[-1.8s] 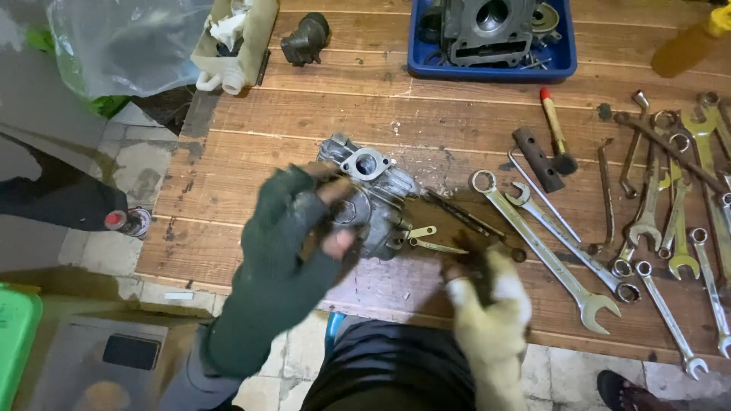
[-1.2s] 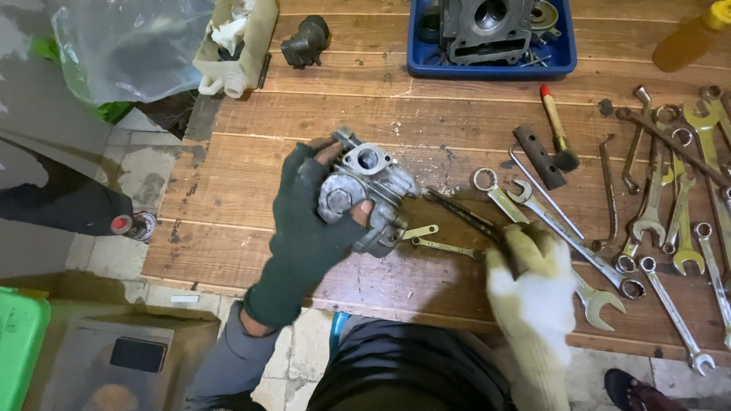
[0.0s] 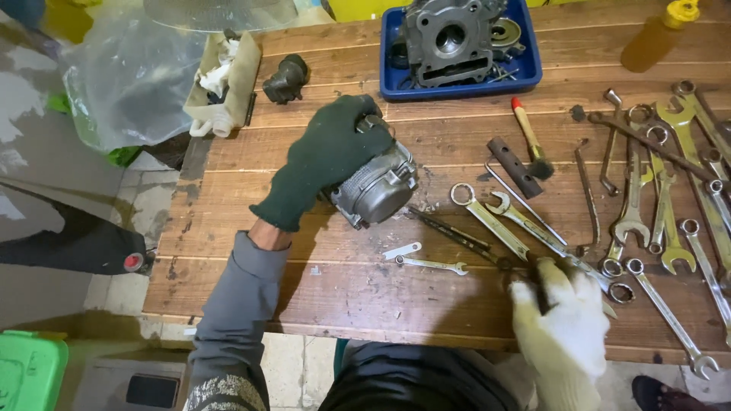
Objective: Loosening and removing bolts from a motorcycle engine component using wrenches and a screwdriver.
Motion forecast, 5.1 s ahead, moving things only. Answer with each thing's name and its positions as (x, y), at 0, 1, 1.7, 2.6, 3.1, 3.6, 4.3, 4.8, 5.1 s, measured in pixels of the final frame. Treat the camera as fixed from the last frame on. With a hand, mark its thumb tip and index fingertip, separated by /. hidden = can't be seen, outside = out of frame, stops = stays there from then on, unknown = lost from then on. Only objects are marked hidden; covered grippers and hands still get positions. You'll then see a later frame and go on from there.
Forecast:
grey metal engine cylinder head with round cover: (372, 177) (389, 178) (374, 186) (350, 187) (359, 190) (395, 174) (408, 185) (388, 185) (386, 186)
small silver combination wrench: (431, 265) (431, 265) (431, 265) (431, 265) (431, 265) (431, 265) (431, 265) (461, 242) (485, 225)
left hand: (387, 134)/(380, 130) (425, 142)/(407, 142) (401, 152)/(391, 137) (351, 163)/(354, 137) (351, 165)/(375, 161) (418, 207)/(410, 172) (427, 204)/(428, 191) (420, 229)/(420, 181) (426, 227)/(426, 173)
right hand: (519, 281)/(543, 261) (522, 295)/(543, 271) (520, 291)/(541, 271) (481, 285)/(497, 256) (595, 287)/(626, 271) (607, 289)/(625, 272) (436, 280)/(440, 262) (475, 274)/(474, 260) (477, 238)/(488, 227)

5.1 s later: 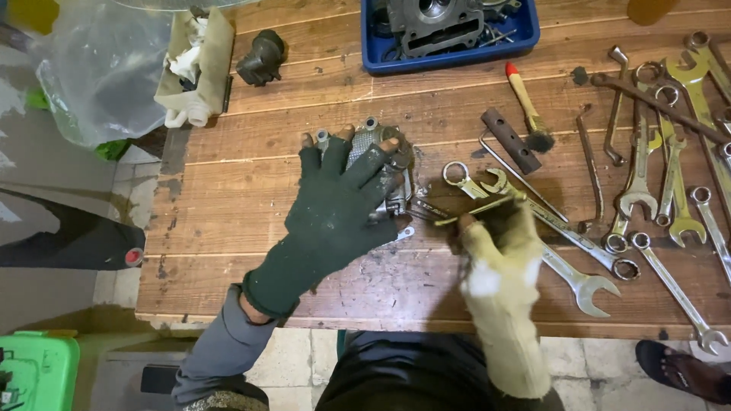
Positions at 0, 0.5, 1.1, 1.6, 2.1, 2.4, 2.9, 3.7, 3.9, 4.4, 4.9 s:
small silver combination wrench: (477, 210) (447, 214) (441, 204) (448, 206) (455, 209) (446, 211) (436, 211) (439, 209) (434, 211) (429, 216) (427, 208)
left hand: (415, 215)/(409, 158) (412, 214)/(403, 164) (409, 207)/(395, 165) (389, 202)/(397, 172) (405, 216)/(397, 175) (402, 212)/(394, 177) (408, 210)/(396, 176) (412, 207)/(397, 176) (414, 210)/(400, 176) (403, 207)/(402, 173) (383, 216)/(402, 171)
right hand: (470, 223)/(481, 211) (450, 216)/(457, 212) (468, 200)/(441, 197) (378, 222)/(377, 203) (475, 217)/(482, 208) (472, 216)/(472, 209) (464, 212)/(457, 211) (465, 211)/(456, 205) (459, 215)/(452, 214) (399, 219)/(398, 204) (425, 222)/(422, 217)

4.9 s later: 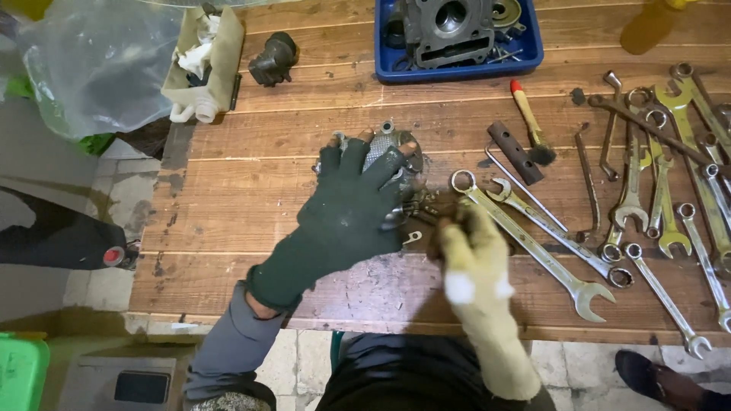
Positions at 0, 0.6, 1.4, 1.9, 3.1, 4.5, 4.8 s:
small silver combination wrench: (440, 214) (439, 204) (442, 202) (444, 202) (442, 173) (439, 182) (433, 185)
left hand: (399, 220)/(422, 177) (414, 230)/(412, 158) (413, 225)/(410, 160) (412, 226)/(409, 160) (419, 191)/(402, 140) (339, 156)/(330, 125) (336, 156)/(326, 127)
right hand: (440, 227)/(436, 222) (419, 218)/(410, 227) (414, 215)/(405, 215) (414, 216)/(410, 217) (425, 186)/(420, 206) (421, 189)/(424, 191) (423, 193)/(430, 185)

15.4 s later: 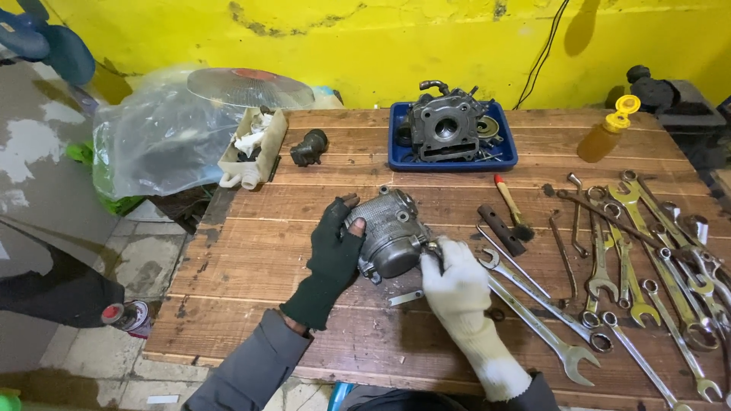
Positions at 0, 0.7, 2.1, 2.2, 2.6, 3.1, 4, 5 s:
grey metal engine cylinder head with round cover: (386, 234) (387, 234) (386, 233) (386, 233) (386, 234) (387, 233) (392, 209) (407, 213)
small silver combination wrench: (434, 249) (435, 248) (434, 249) (434, 249) (434, 250) (434, 248) (438, 230) (440, 237)
left hand: (359, 216)/(356, 198) (359, 217)/(357, 198) (359, 218)/(356, 198) (359, 217)/(357, 198) (359, 216)/(355, 198) (358, 221)/(355, 200) (359, 216)/(353, 171) (445, 195)/(440, 203)
right hand: (427, 251)/(436, 244) (426, 251)/(435, 247) (428, 248)/(437, 245) (426, 249)/(434, 250) (424, 251)/(436, 244) (429, 251)/(430, 251) (436, 234)/(436, 229) (435, 238)/(440, 228)

